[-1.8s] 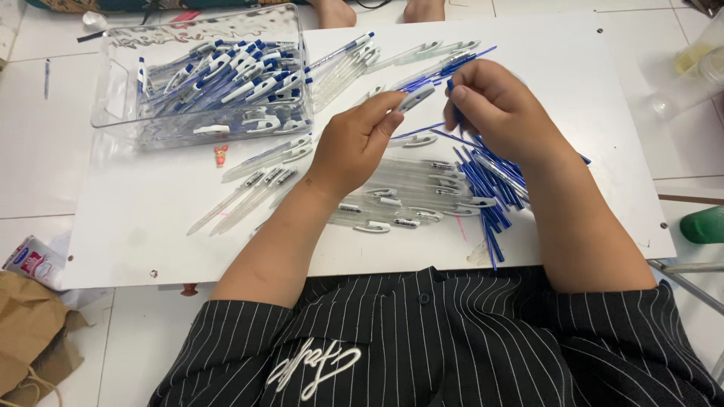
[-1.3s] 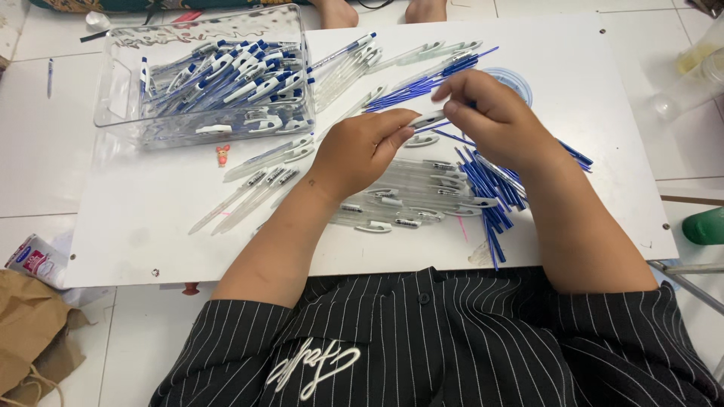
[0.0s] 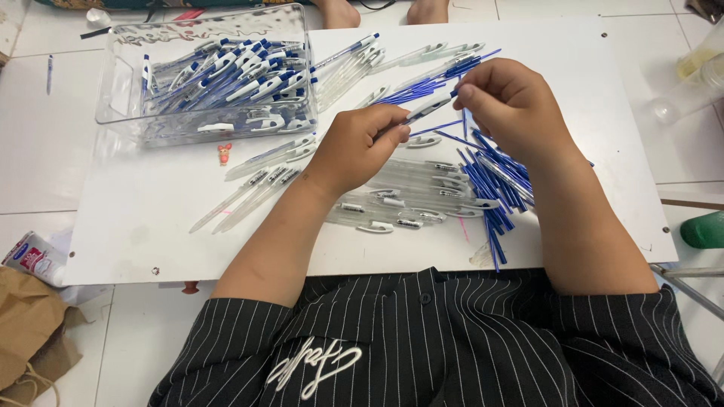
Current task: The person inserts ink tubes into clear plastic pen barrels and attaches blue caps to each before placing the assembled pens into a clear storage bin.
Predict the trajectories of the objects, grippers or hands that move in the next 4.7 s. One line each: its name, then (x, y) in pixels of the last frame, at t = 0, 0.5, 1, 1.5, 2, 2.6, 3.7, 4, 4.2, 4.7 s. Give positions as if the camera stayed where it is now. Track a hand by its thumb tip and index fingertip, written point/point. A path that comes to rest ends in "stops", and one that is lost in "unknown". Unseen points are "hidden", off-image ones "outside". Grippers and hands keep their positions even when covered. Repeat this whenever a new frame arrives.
clear pen barrel with white clip: (414, 115) (413, 117) (339, 53) (314, 76) (292, 97) stops
clear pen barrel with white clip: (413, 144) (413, 144) (413, 144) (413, 144) (408, 148) (411, 109) (417, 120) (402, 97) (411, 101) (414, 99)
blue pen cap: (455, 93) (450, 99) (406, 95) (363, 92) (321, 89) stops
left hand: (403, 131)/(406, 134) (402, 133)/(408, 135) (305, 68)/(327, 55) (358, 94)/(351, 71) (381, 143)/(383, 149) (374, 126)/(391, 121) (387, 128)/(404, 125) (365, 124)/(387, 113) (377, 115)/(389, 114) (379, 111)/(394, 108)
right hand: (463, 91)/(460, 93) (454, 97)/(451, 106) (505, 59)/(486, 60) (501, 67)/(493, 69) (501, 82)/(500, 86) (498, 80)/(496, 83) (450, 102)/(447, 109) (479, 127)/(500, 138) (482, 147)/(484, 141) (481, 88)/(474, 83)

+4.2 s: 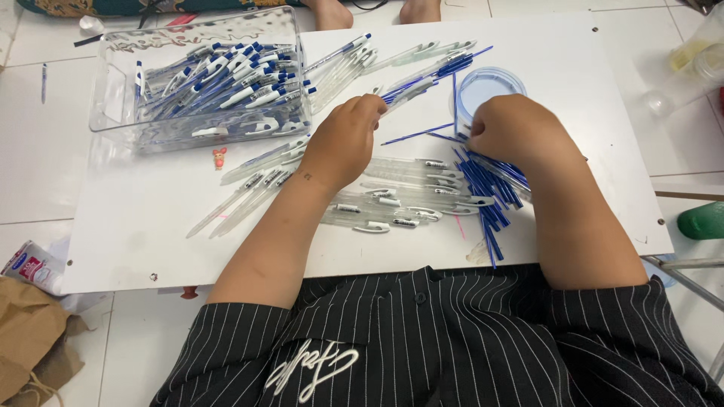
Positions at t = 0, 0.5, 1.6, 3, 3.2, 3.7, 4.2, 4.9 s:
thin blue ink tube: (417, 133) (417, 133) (440, 97) hidden hidden hidden hidden hidden
left hand: (368, 114)/(381, 113) (370, 110)/(385, 107) (349, 124)/(372, 109) (360, 106)/(370, 105) (354, 123)/(376, 106) (369, 118)/(386, 111) (380, 122)/(397, 116) (377, 117)/(391, 107)
right hand: (475, 143)/(477, 138) (471, 84)/(464, 79) (492, 91)/(458, 88) (461, 148)/(452, 140) (455, 103)/(453, 103) (456, 92)/(449, 90) (436, 104)/(431, 53) (459, 83)/(456, 82)

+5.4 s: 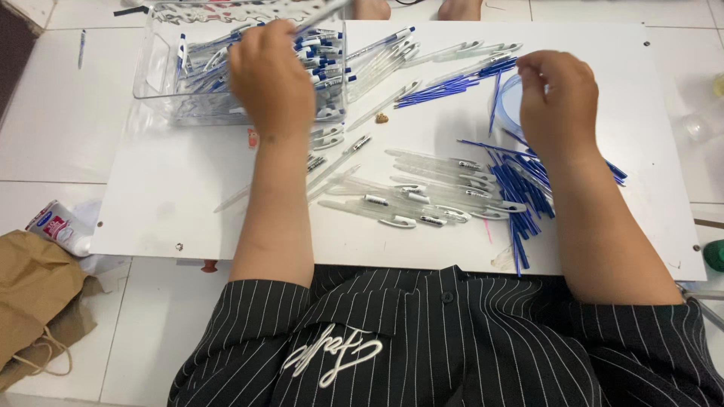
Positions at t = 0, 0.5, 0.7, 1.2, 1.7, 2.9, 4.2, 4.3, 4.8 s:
clear pen barrel with white clip: (428, 157) (428, 157) (428, 157) (431, 154) (443, 103) (440, 123) (441, 127) stops
left hand: (279, 43)/(291, 30) (410, 110)/(413, 91) (427, 162)/(434, 148) (415, 151)/(414, 157) (419, 122)/(442, 107) (419, 132)/(430, 121) (419, 135)/(431, 127) stops
right hand: (528, 67)/(517, 66) (540, 63)/(536, 66) (560, 67)/(554, 70) (531, 121)/(530, 118) (536, 90)/(530, 93) (523, 103)/(529, 103) (557, 83)/(550, 83) (543, 91)/(539, 91) (528, 111)/(519, 113)

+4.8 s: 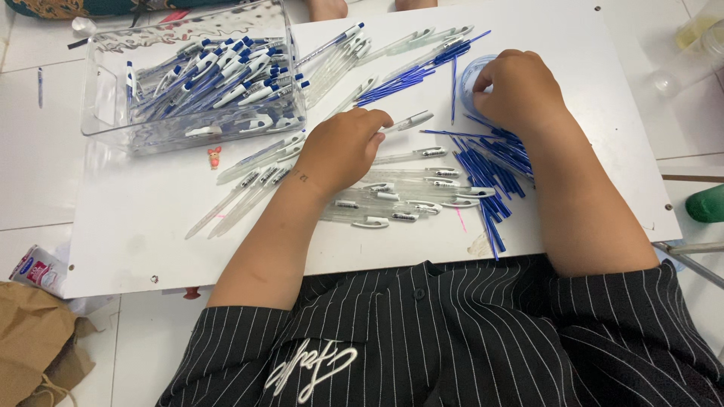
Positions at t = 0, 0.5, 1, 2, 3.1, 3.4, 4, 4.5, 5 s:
clear pen barrel with white clip: (398, 125) (399, 111) (400, 120) (400, 117) (403, 110) (403, 110) (398, 100) (390, 98) (395, 103)
thin blue ink tube: (454, 90) (454, 90) (454, 90) (440, 90) (463, 43) (486, 37) hidden hidden hidden
left hand: (378, 136)/(389, 127) (360, 130)/(387, 118) (377, 130)/(388, 123) (377, 129)/(384, 122) (378, 129)/(394, 119) (382, 126)/(396, 122) (380, 119)/(392, 106) (366, 114)/(378, 105) (374, 116)/(385, 110)
right hand: (485, 93)/(476, 96) (458, 91)/(448, 89) (436, 100)/(426, 88) (450, 105)/(455, 107) (464, 61)/(455, 45) (480, 42)/(487, 35) (447, 97)/(439, 93) (489, 144)/(486, 139) (468, 117)/(466, 120)

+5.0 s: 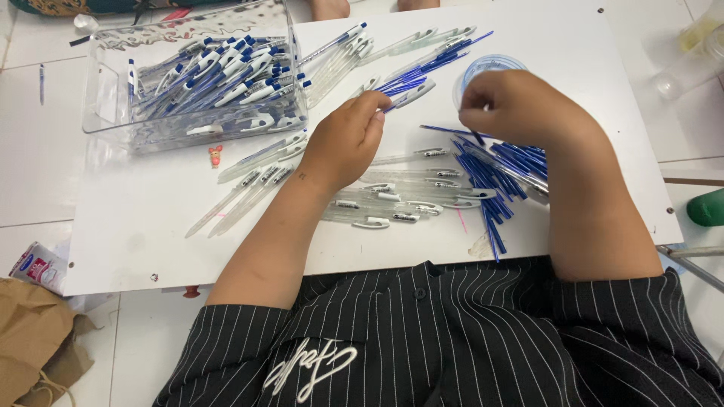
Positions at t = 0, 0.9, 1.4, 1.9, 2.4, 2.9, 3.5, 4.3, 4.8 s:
clear pen barrel with white clip: (399, 102) (413, 105) (410, 103) (409, 105) (407, 112) (402, 105) (405, 109) (402, 104) (375, 80)
blue pen cap: (477, 136) (454, 79) (454, 83) (448, 86) (447, 90) (445, 94) hidden hidden hidden
left hand: (377, 115)/(388, 109) (389, 120)/(407, 108) (385, 117)/(403, 108) (383, 115)/(401, 110) (385, 121)/(404, 111) (378, 112)/(392, 103) (385, 119)/(397, 110) (381, 111)/(395, 106) (355, 92)/(370, 75)
right hand: (472, 116)/(470, 120) (462, 71)/(463, 78) (461, 74)/(464, 82) (457, 83)/(458, 76) (451, 73)/(427, 64) (458, 95)/(442, 74) (436, 75)/(441, 104) (441, 71)/(440, 101) (466, 47)/(445, 68)

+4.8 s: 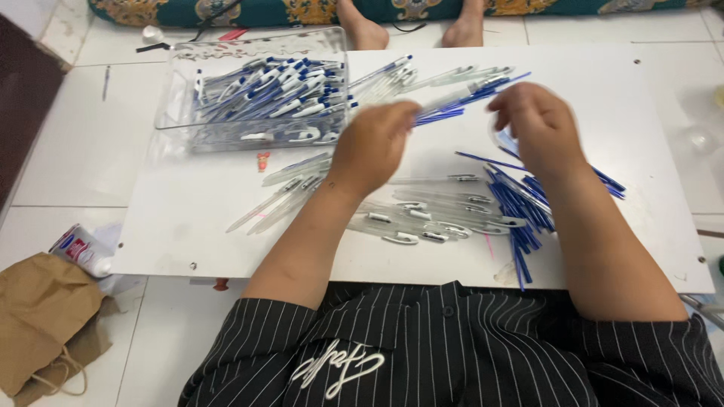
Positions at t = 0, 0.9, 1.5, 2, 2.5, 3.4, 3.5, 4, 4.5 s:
clear pen barrel with white clip: hidden hidden (408, 150) (414, 150) (416, 156) (433, 147) (434, 147) (437, 157) (436, 158)
small metal spring: hidden hidden hidden hidden hidden (472, 145) (464, 153) (461, 153) hidden
left hand: (404, 120)/(420, 106) (376, 173)/(363, 169) (398, 156)/(393, 159) (404, 156)/(401, 157) (407, 163)/(400, 164) (431, 154)/(437, 147) (430, 154)/(438, 147) (430, 163)/(439, 153) (430, 166)/(439, 154)
right hand: (512, 89)/(489, 106) (553, 88)/(560, 113) (549, 116)/(526, 108) (539, 122)/(520, 121) (531, 126)/(513, 123) (484, 150)/(480, 147) (478, 160)/(463, 152) (472, 155)/(468, 152) (460, 159)/(452, 153)

